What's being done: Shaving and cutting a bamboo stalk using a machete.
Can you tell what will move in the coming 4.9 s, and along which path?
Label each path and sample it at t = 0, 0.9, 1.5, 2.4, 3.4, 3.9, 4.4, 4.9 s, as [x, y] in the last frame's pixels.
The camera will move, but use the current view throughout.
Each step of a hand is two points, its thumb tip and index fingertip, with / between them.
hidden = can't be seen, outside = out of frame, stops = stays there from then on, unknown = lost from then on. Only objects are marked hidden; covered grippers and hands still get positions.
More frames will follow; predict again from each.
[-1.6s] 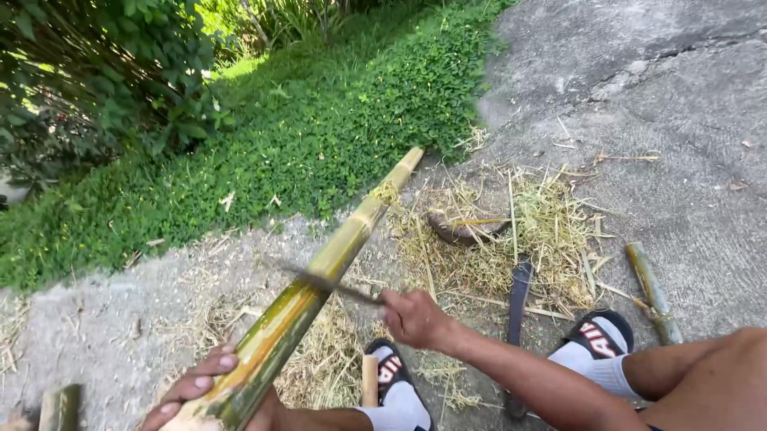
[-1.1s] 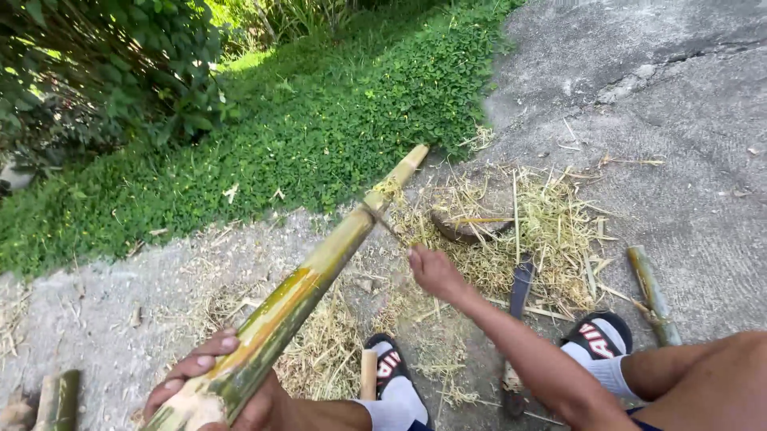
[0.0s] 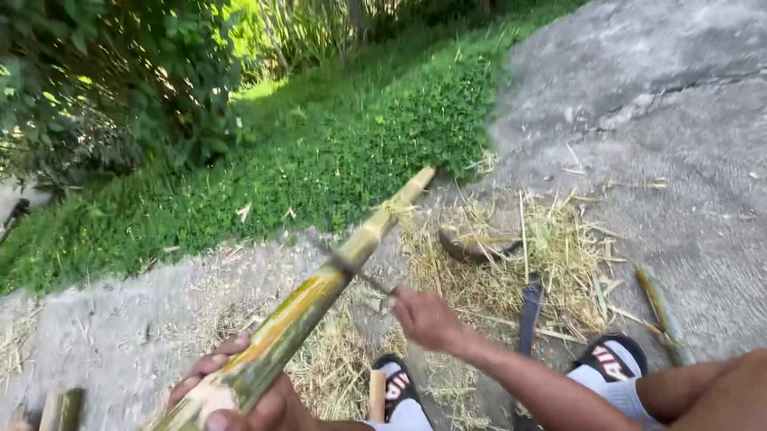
long green bamboo stalk: [328, 283] [329, 270] [330, 273] [330, 272] [327, 267] [322, 275] [325, 265] [328, 282]
narrow pointed machete: [356, 271] [389, 223] [336, 276] [331, 289] [333, 284] [386, 243] [373, 239] [365, 271]
left hand: [198, 400]/[195, 366] [222, 378]/[212, 360] [207, 414]/[200, 375] [215, 415]/[202, 378] [226, 385]/[187, 378] [209, 385]/[185, 367] [201, 394]/[178, 365] [205, 398]/[184, 369]
right hand: [392, 300]/[400, 314] [421, 259]/[424, 270] [390, 308]/[397, 319] [394, 303]/[405, 315] [386, 315]/[390, 320] [418, 282]/[422, 292] [402, 273]/[408, 282] [399, 289]/[408, 305]

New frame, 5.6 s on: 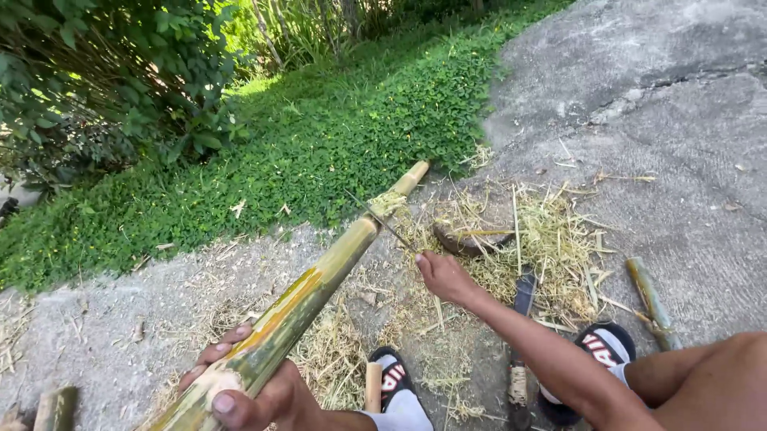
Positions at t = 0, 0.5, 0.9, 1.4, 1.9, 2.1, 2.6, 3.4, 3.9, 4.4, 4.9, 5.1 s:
long green bamboo stalk: [324, 275] [327, 277] [330, 283] [333, 272] [348, 279] [344, 277] [333, 274] [336, 270] [339, 269] [334, 273] [327, 267] [325, 277]
narrow pointed machete: [385, 224] [400, 221] [446, 242] [431, 252] [346, 236] [350, 242] [342, 280] [330, 285] [344, 279] [339, 275] [343, 267] [373, 243]
left hand: [207, 391]/[198, 366] [202, 385]/[204, 361] [213, 379]/[208, 357] [273, 358]/[208, 349] [312, 390]/[257, 365] [300, 369]/[256, 352] [260, 354]/[213, 363] [262, 356]/[227, 359] [270, 365]/[232, 364] [259, 364]/[224, 363] [245, 370]/[208, 369] [250, 369]/[210, 370]
right hand: [417, 255]/[423, 270] [427, 249]/[429, 264] [455, 263]/[459, 274] [435, 306]/[441, 305] [390, 288]/[378, 250] [387, 291]/[388, 275] [398, 313]/[400, 323] [386, 312]/[396, 322] [396, 297]/[402, 308] [390, 300]/[399, 309] [394, 302]/[402, 311] [406, 279]/[414, 293]

